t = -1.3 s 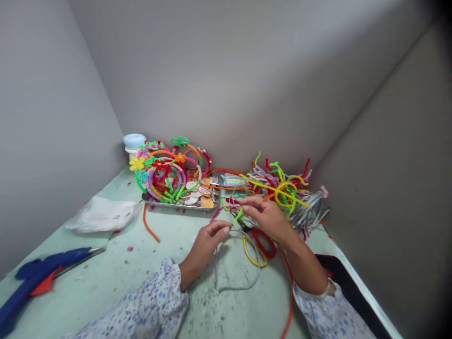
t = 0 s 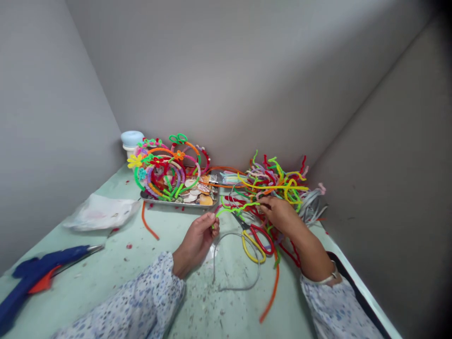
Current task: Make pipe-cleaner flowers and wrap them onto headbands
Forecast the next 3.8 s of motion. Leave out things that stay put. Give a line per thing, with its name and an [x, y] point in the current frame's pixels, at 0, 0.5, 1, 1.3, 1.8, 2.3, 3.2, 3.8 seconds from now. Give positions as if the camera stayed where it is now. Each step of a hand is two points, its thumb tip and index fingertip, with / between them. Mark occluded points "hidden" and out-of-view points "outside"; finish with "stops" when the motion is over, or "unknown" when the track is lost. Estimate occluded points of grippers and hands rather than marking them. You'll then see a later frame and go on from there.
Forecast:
lime green pipe cleaner: [244, 206] [251, 201] [258, 215] [259, 245] [264, 260] [246, 275] [242, 281] [229, 283]
left hand: [216, 217]/[214, 220] [215, 215]/[213, 219] [219, 219]/[219, 220] stops
right hand: [260, 205]/[254, 202] [266, 201]/[263, 205] [286, 203]/[284, 206] [285, 227]/[286, 216] [226, 230]/[227, 237] [225, 220]/[223, 231] [225, 233]/[227, 238] [222, 239]/[229, 244]

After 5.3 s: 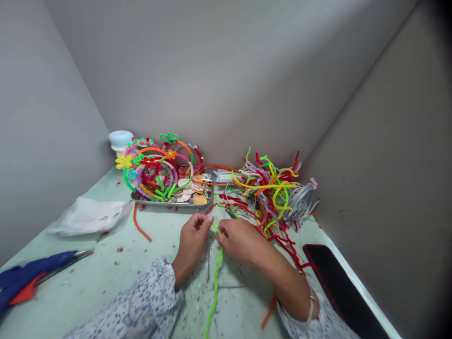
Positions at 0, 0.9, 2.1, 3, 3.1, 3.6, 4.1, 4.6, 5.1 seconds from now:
lime green pipe cleaner: [216, 285] [218, 283] [253, 261] [255, 253] [255, 253] [253, 251] [251, 250] [247, 252] [245, 250]
left hand: [214, 218]/[210, 225] [207, 214]/[204, 226] [203, 212]/[199, 225] [204, 211]/[200, 224] [203, 211]/[200, 224] [201, 211]/[198, 223] [200, 209]/[199, 223] [197, 210]/[196, 220] [197, 208]/[196, 219]
right hand: [221, 234]/[222, 237] [221, 233]/[221, 237] [216, 228]/[213, 227] [219, 225]/[217, 229] [218, 225]/[216, 229] [217, 224]/[217, 230] [219, 225]/[218, 233] [215, 236]/[223, 244] [214, 235]/[221, 244]

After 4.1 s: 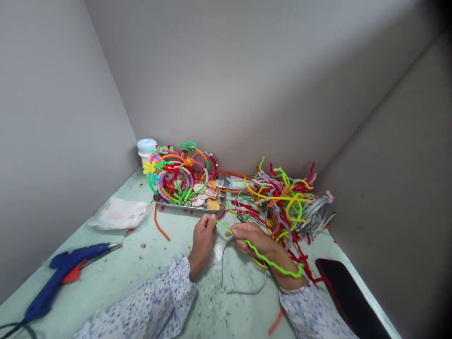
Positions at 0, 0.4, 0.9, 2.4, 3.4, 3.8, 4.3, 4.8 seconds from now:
lime green pipe cleaner: [263, 258] [258, 260] [257, 258] [259, 267] [259, 267] [260, 276] [262, 275] [263, 273]
left hand: [215, 215]/[213, 228] [212, 215]/[210, 225] [211, 213]/[210, 224] [222, 219]/[220, 231] [222, 221]/[221, 229] [229, 225]/[229, 228] [230, 225]/[227, 231] [231, 225]/[227, 233]
right hand: [233, 231]/[230, 239] [228, 242]/[236, 250] [227, 240]/[234, 249] [228, 236]/[236, 247] [230, 236]/[235, 247] [231, 233]/[232, 238] stops

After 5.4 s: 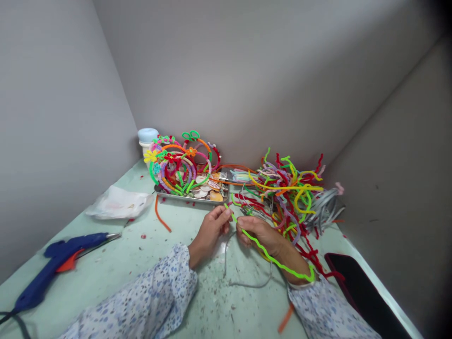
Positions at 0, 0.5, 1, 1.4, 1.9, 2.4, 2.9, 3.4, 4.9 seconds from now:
lime green pipe cleaner: [270, 258] [255, 225] [247, 208] [247, 211] [248, 209] [247, 209] [246, 208] [243, 208] [246, 213]
left hand: [231, 211]/[230, 219] [221, 204]/[221, 209] [234, 214]/[234, 213] [232, 211]/[231, 216] [231, 210]/[229, 219] [230, 210]/[228, 217] [228, 209]/[228, 216] [228, 210]/[227, 216] [242, 225]/[238, 235]
right hand: [238, 222]/[244, 237] [237, 220]/[234, 211] [241, 210]/[239, 209] [239, 212]/[237, 215] [241, 209]/[240, 215] [242, 209]/[243, 216] [244, 207]/[244, 218] [245, 205]/[243, 212] [250, 203]/[250, 209]

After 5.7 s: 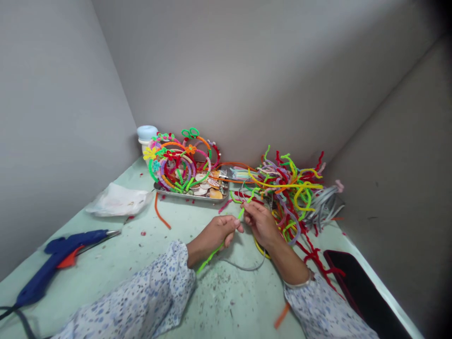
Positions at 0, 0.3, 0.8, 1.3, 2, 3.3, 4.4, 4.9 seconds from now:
lime green pipe cleaner: [239, 218] [240, 220] [230, 234] [224, 245] [222, 249] [213, 268] [202, 270] [199, 272]
right hand: [246, 203]/[243, 209] [248, 202]/[251, 211] [240, 209]/[241, 218] [247, 202]/[247, 207] [252, 200]/[255, 208] [244, 204]/[247, 212] [245, 209]/[244, 210] [244, 210]/[242, 207]

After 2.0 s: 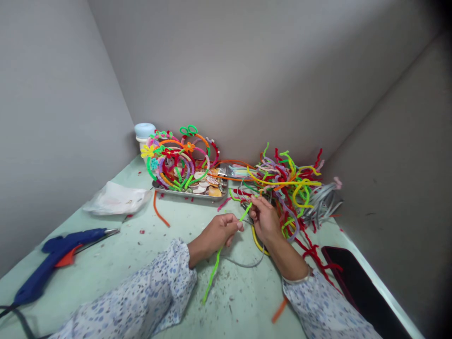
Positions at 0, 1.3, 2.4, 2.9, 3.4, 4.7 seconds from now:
lime green pipe cleaner: [221, 247] [212, 265] [201, 267] [198, 269] [197, 271] [202, 274]
left hand: [243, 224]/[243, 232] [241, 222]/[242, 229] [239, 216]/[243, 226] stops
right hand: [251, 197]/[254, 205] [243, 202]/[246, 209] [244, 207]/[243, 208] [243, 208]/[241, 205] [244, 208]/[244, 209] [243, 204]/[243, 207]

